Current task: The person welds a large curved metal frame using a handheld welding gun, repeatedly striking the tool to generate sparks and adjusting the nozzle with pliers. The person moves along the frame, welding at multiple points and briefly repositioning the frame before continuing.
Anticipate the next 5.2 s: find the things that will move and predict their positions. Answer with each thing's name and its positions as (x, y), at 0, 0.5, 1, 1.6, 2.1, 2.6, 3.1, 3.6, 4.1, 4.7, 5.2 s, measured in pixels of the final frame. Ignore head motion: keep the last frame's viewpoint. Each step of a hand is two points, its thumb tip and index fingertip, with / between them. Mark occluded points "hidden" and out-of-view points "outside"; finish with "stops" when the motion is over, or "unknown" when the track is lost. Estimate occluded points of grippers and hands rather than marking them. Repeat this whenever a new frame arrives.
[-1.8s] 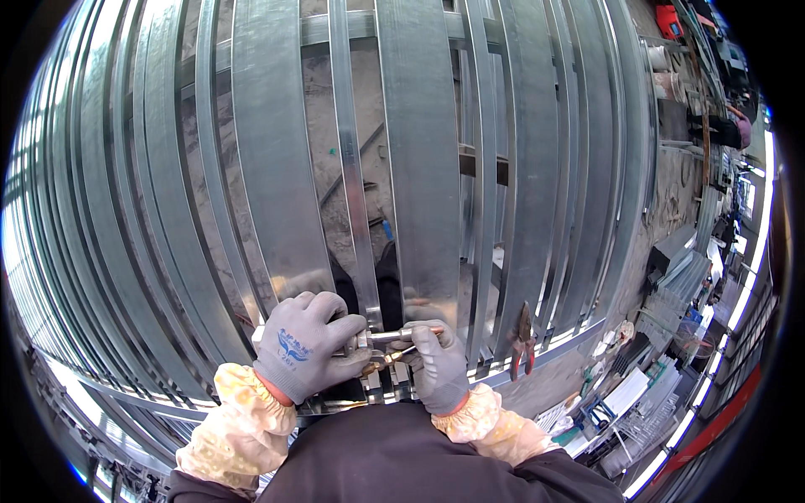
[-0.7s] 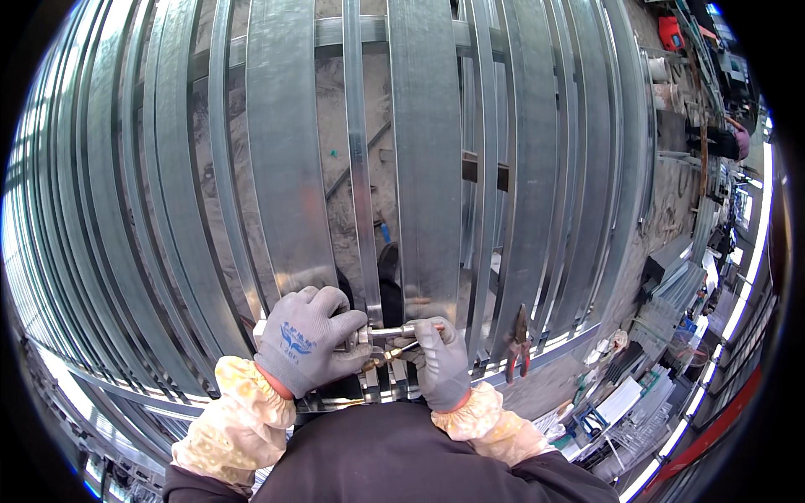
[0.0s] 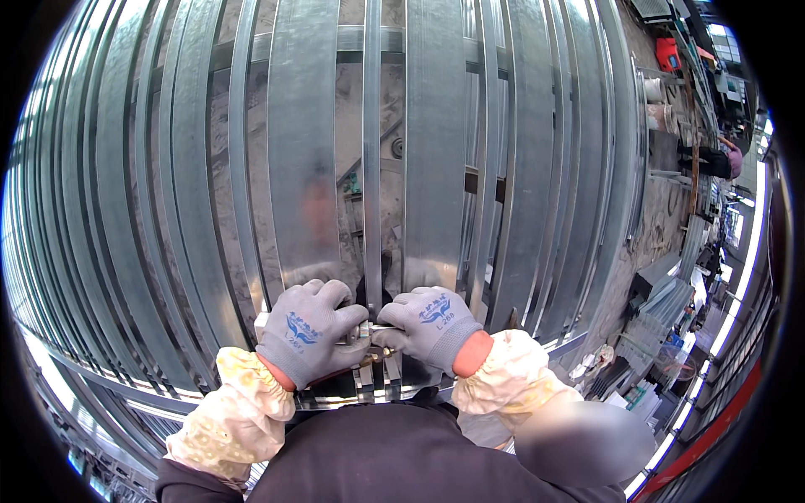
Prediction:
right hand: (379, 334)/(390, 320) (388, 303)/(388, 296) (392, 313)/(391, 304) (413, 335)/(410, 321) (411, 335)/(410, 321) (411, 336)/(409, 322) (414, 336)/(407, 320) (412, 334)/(405, 316) (409, 337)/(403, 318) (405, 338)/(401, 319) (424, 348)/(411, 295)

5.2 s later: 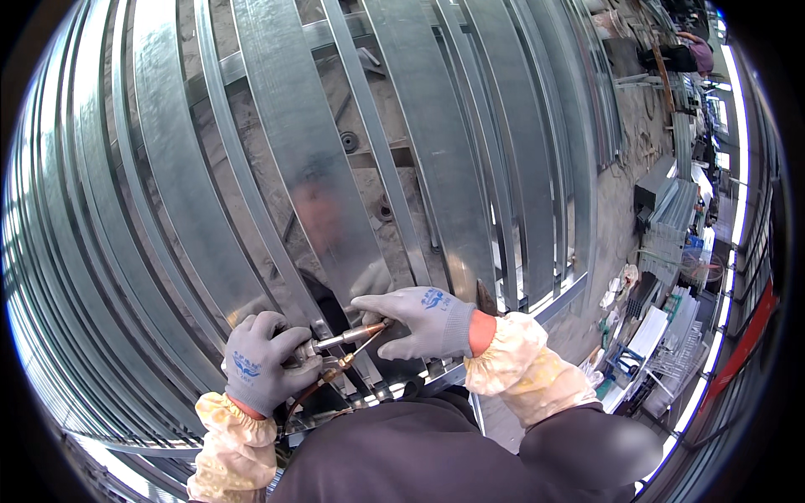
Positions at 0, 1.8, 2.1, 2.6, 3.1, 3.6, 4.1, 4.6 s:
silver handheld welding gun with copper nozzle: (306, 350) (308, 349) (306, 347) (301, 327) (293, 356) (356, 397) (448, 427) (410, 402)
left hand: (312, 363)/(304, 335) (314, 360)/(307, 336) (320, 359)/(306, 332) (307, 345)/(298, 315) (319, 394)/(305, 363) (404, 434)/(365, 417) (461, 436)/(420, 406) (388, 420)/(377, 389)
right hand: (385, 351)/(358, 300) (376, 339)/(362, 304) (395, 354)/(398, 332) (316, 422)/(313, 384) (283, 438)/(268, 403) (333, 423)/(347, 377) (416, 446)/(440, 423) (390, 429)/(416, 403)

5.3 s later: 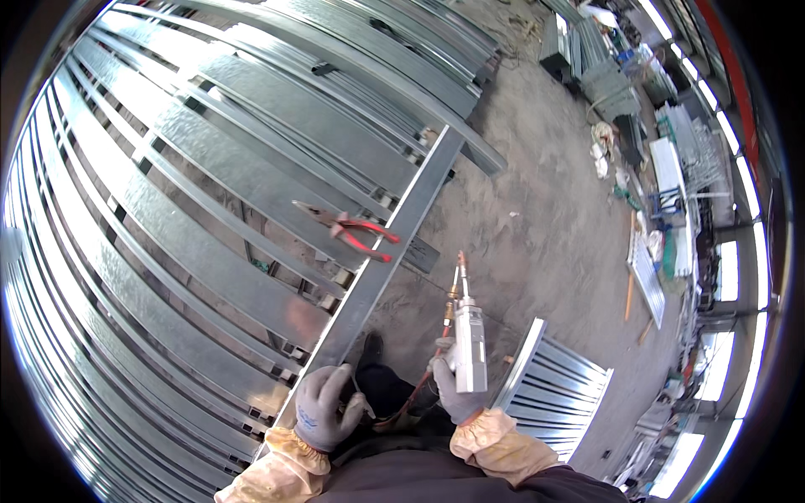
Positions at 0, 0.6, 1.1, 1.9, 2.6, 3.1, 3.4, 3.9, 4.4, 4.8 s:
silver handheld welding gun with copper nozzle: (469, 326) (437, 308) (428, 315) (423, 315) (420, 327) stops
left hand: (361, 398)/(349, 369) (440, 331)/(426, 289) (436, 332)/(425, 290) (426, 325)/(420, 292) (427, 274)/(421, 278) (427, 275)/(417, 286) stops
right hand: (436, 363)/(442, 345) (411, 338)/(438, 304) (407, 340)/(422, 317) (400, 343)/(422, 317) (395, 356)/(421, 327) (398, 351)/(423, 322) stops

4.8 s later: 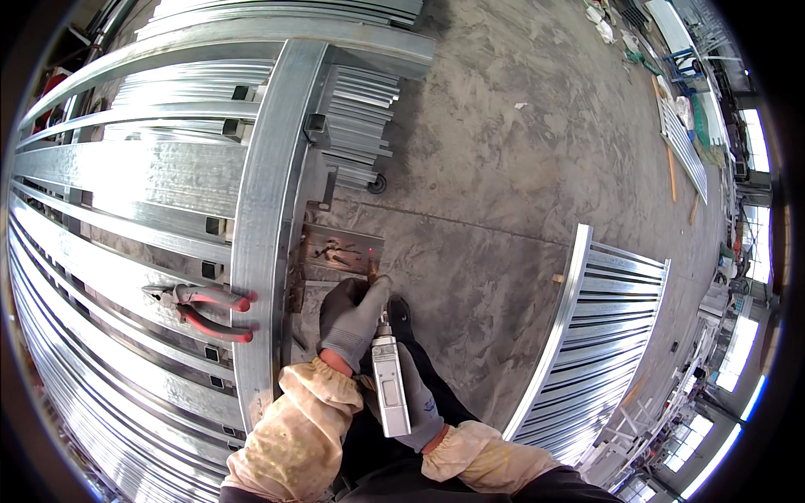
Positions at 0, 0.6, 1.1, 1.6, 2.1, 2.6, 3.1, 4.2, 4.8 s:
silver handheld welding gun with copper nozzle: (386, 360) (379, 361) (380, 361) (379, 362) (379, 362) (378, 365) (375, 360) (353, 354) (351, 346)
left hand: (381, 280)/(379, 293) (382, 281)/(374, 291) (387, 284)/(375, 296) (385, 283)/(375, 296) (382, 281)/(375, 292) (387, 285)/(377, 293) (377, 280)/(374, 290) (377, 415)/(363, 385) (373, 408)/(360, 379)
right hand: (369, 389)/(389, 348) (358, 396)/(382, 351) (365, 391)/(377, 353) (355, 399)/(378, 354) (362, 395)/(378, 355) (361, 398)/(383, 356) (355, 397)/(382, 350) (326, 393)/(361, 347) (326, 394)/(359, 346)

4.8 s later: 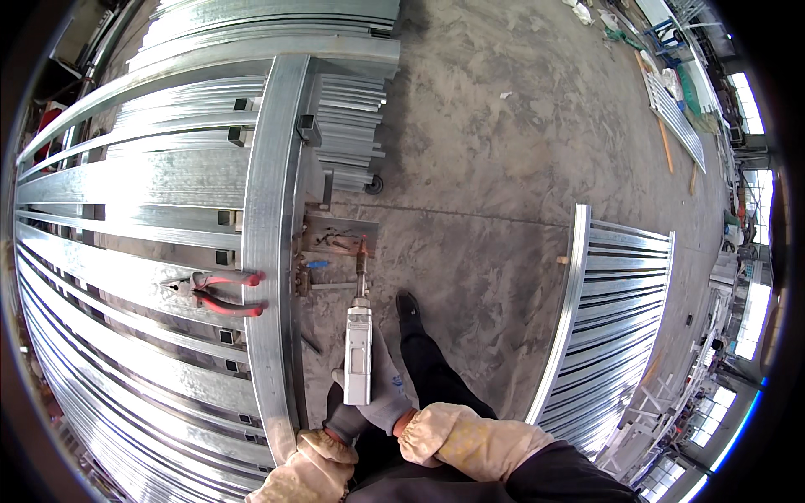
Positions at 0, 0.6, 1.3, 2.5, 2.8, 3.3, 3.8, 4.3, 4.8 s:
silver handheld welding gun with copper nozzle: (358, 332) (353, 344) (393, 427) (375, 494) (374, 491) (370, 426) (345, 364) (350, 347) (355, 348)
left hand: (385, 394)/(371, 366) (377, 402)/(366, 376) (395, 450)/(372, 417) (383, 489)/(361, 460) (378, 486)/(357, 456) (377, 437)/(369, 409) (368, 411)/(363, 390) (370, 405)/(361, 386) (370, 399)/(368, 382)
right hand: (337, 376)/(364, 327) (402, 302)/(390, 304) (396, 367)/(395, 385) (376, 478)/(376, 475) (378, 479)/(374, 474) (373, 388)/(381, 397) (354, 302)/(351, 316) (356, 277)/(360, 301) (359, 276)/(361, 303)

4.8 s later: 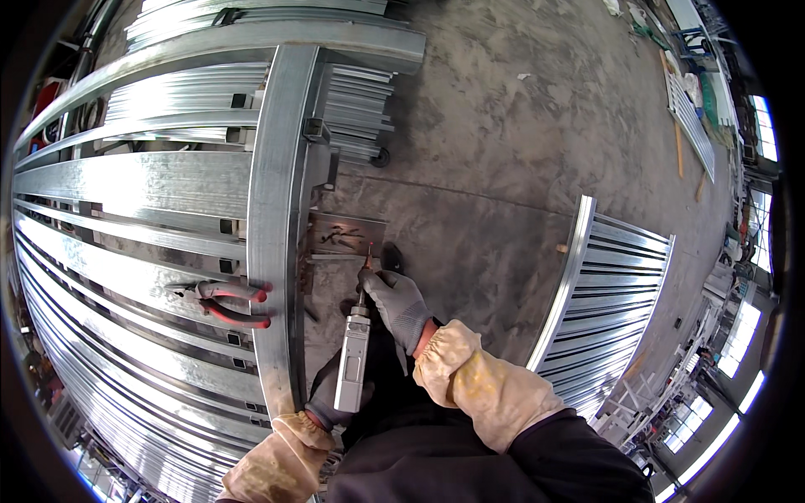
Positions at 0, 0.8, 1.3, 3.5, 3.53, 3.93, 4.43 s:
right hand: (364, 271)/(364, 296) (367, 272)/(362, 291) (370, 273)/(363, 287) (356, 284)/(362, 295) (356, 284)/(362, 294) (356, 282)/(361, 293) (356, 281)/(349, 284)

